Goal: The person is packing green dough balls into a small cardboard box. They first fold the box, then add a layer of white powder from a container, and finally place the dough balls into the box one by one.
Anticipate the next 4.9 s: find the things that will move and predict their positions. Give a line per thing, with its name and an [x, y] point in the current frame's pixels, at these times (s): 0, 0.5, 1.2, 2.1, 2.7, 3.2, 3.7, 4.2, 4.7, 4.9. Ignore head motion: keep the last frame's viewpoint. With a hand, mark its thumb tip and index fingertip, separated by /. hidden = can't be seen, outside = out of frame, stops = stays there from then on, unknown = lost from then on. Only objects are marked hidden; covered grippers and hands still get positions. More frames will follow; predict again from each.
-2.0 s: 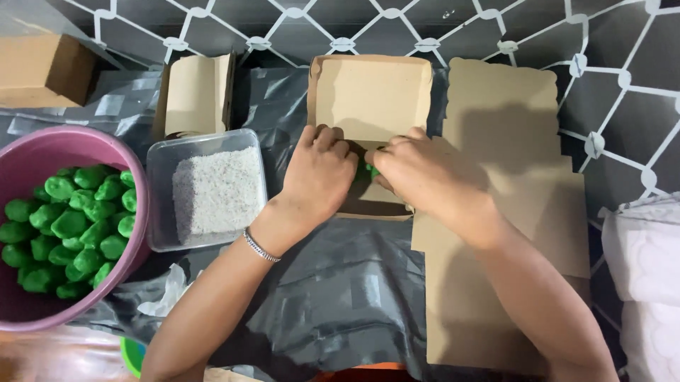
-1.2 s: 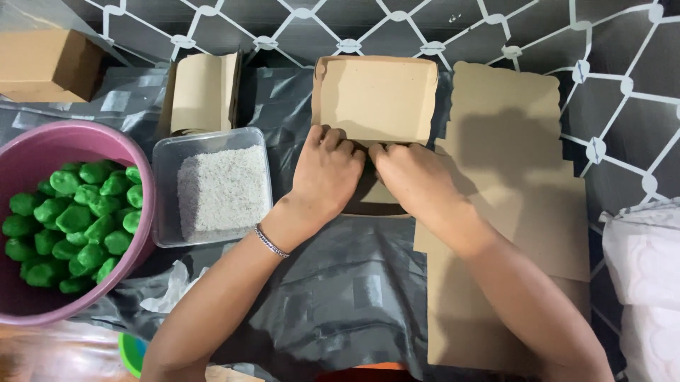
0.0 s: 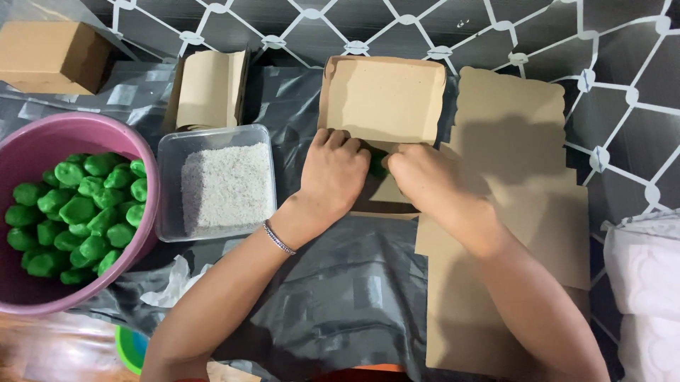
green dough ball: [379, 164] [365, 165] [383, 171] stops
green dough ball: hidden hidden hidden [100, 178] [298, 162] [354, 152] [333, 187] stops
left hand: [355, 157]/[357, 161] [346, 158]/[354, 161] [98, 177]/[89, 170] [65, 195]/[63, 183] [275, 153]/[287, 160] [325, 177]/[318, 160] [311, 184]/[316, 179] stops
right hand: [409, 163]/[405, 171] [382, 171]/[399, 185] [163, 198]/[143, 191] [126, 188]/[55, 191] [302, 178]/[294, 145] [360, 156]/[345, 138] [336, 191]/[328, 178] [347, 198]/[346, 185] [350, 189]/[341, 184] [349, 190]/[338, 175]

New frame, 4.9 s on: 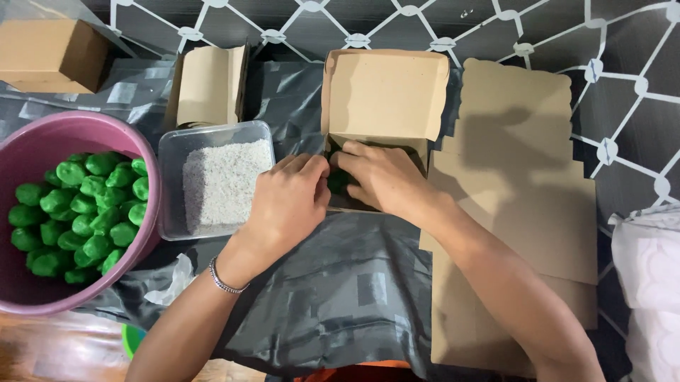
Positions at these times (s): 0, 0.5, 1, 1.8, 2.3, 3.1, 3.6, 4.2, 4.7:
green dough ball: hidden hidden hidden hidden [139, 186] [368, 186] [359, 183] stops
left hand: [318, 182]/[322, 178] [317, 184]/[321, 179] [317, 186]/[316, 175] [95, 214]/[106, 210] [120, 200]/[107, 185] [333, 188]/[332, 173] [324, 190]/[328, 174] [289, 179]/[287, 158] [105, 196]/[91, 179]
right hand: [352, 185]/[342, 170] [350, 180]/[348, 173] [342, 171]/[350, 176] [129, 207]/[116, 219] [145, 211]/[104, 190] [372, 192]/[378, 184] [357, 195]/[368, 178] [352, 181]/[364, 165] [161, 215]/[163, 212]

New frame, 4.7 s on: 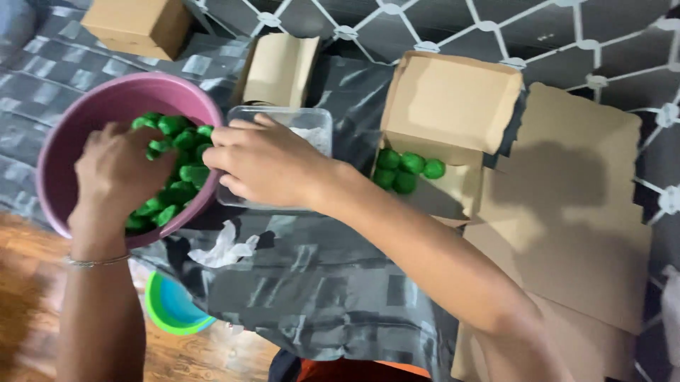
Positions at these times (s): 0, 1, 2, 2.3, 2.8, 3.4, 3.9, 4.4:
green dough ball: hidden [375, 164] [429, 190] stops
left hand: [172, 152]/[162, 135] [376, 175]/[363, 159] [395, 186]/[396, 181] [397, 180]/[399, 180] [402, 179]/[410, 177] [296, 130]/[290, 132] [164, 140]/[172, 145] [176, 143]/[167, 147]
right hand: [226, 176]/[227, 173] [395, 178]/[379, 163] [435, 200]/[434, 177] [431, 198]/[431, 171] [434, 199]/[434, 174] [351, 173]/[350, 154] [197, 140]/[177, 143] [195, 135]/[170, 132]

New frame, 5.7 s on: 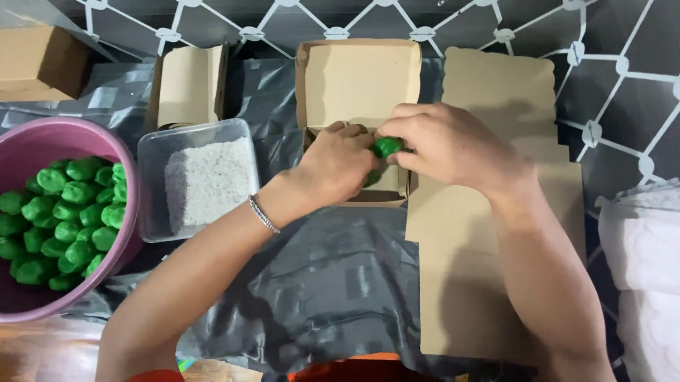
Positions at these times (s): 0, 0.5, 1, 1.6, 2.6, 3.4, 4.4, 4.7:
green dough ball: [388, 146] [395, 143] [400, 144] [399, 146] [395, 149] [395, 151] [379, 169] [381, 171]
left hand: [363, 169]/[363, 169] [361, 176]/[372, 167] [360, 172]/[376, 170] [359, 171]/[372, 174] [359, 174]/[367, 179] [359, 177]/[367, 179] stops
right hand: [393, 159]/[400, 153] [402, 150]/[409, 147] [408, 151]/[411, 145] [407, 152]/[410, 147] [404, 156]/[407, 154] [403, 157]/[406, 152] [396, 172]/[395, 164] [391, 178]/[401, 169]

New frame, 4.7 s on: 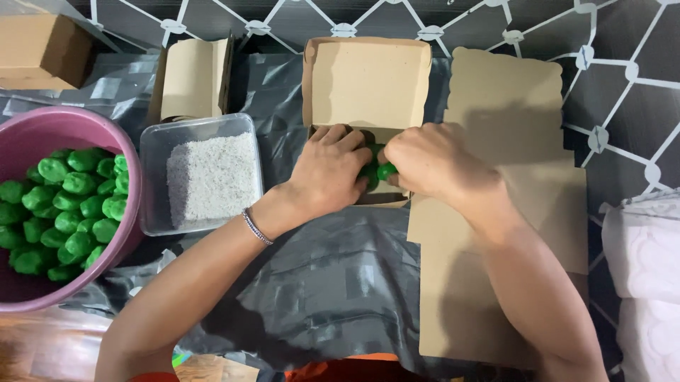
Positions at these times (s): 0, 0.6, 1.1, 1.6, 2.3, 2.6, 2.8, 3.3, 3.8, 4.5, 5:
green dough ball: [387, 170] [387, 167] [382, 169] [367, 182] stops
left hand: [363, 180]/[363, 161] [364, 177]/[362, 165] [318, 166]/[310, 170] [304, 201]/[303, 202] [198, 205]/[196, 203] [209, 222]/[210, 221] [211, 223]/[211, 222] [213, 221]/[213, 227] [218, 222]/[217, 226] [227, 214]/[228, 224] [286, 232]/[307, 214]
right hand: [396, 177]/[406, 168] [396, 172]/[399, 164] [388, 162]/[391, 166] [371, 206]/[375, 216] [259, 190]/[265, 197] [238, 173]/[238, 182] [238, 165]/[245, 176] [234, 178]/[242, 182] [242, 186]/[236, 186] [246, 191]/[251, 193] [244, 170]/[241, 165]

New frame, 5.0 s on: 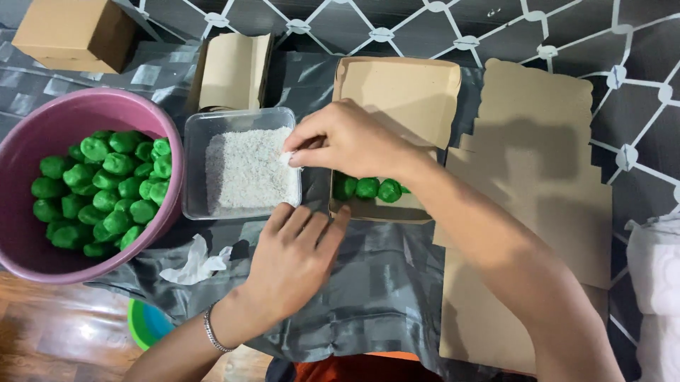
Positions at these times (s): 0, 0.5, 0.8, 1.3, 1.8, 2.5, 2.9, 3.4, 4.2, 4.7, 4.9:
left hand: [323, 224]/[345, 209] [347, 243]/[350, 214] [345, 245]/[348, 219] [332, 231]/[347, 219] [329, 228]/[345, 217] [294, 189]/[294, 190] [243, 191]/[228, 177] [207, 212]/[217, 225] [186, 206]/[197, 217] [214, 183]/[216, 180] [267, 192]/[265, 188]
right hand: [289, 161]/[286, 157] [357, 189]/[356, 189] [353, 203]/[372, 206] [366, 210]/[365, 210] [374, 202]/[380, 208] [328, 165]/[324, 167] [262, 172]/[270, 167] [288, 164]/[278, 177] [269, 173]/[266, 175] [289, 166]/[282, 165] [343, 170]/[334, 164]

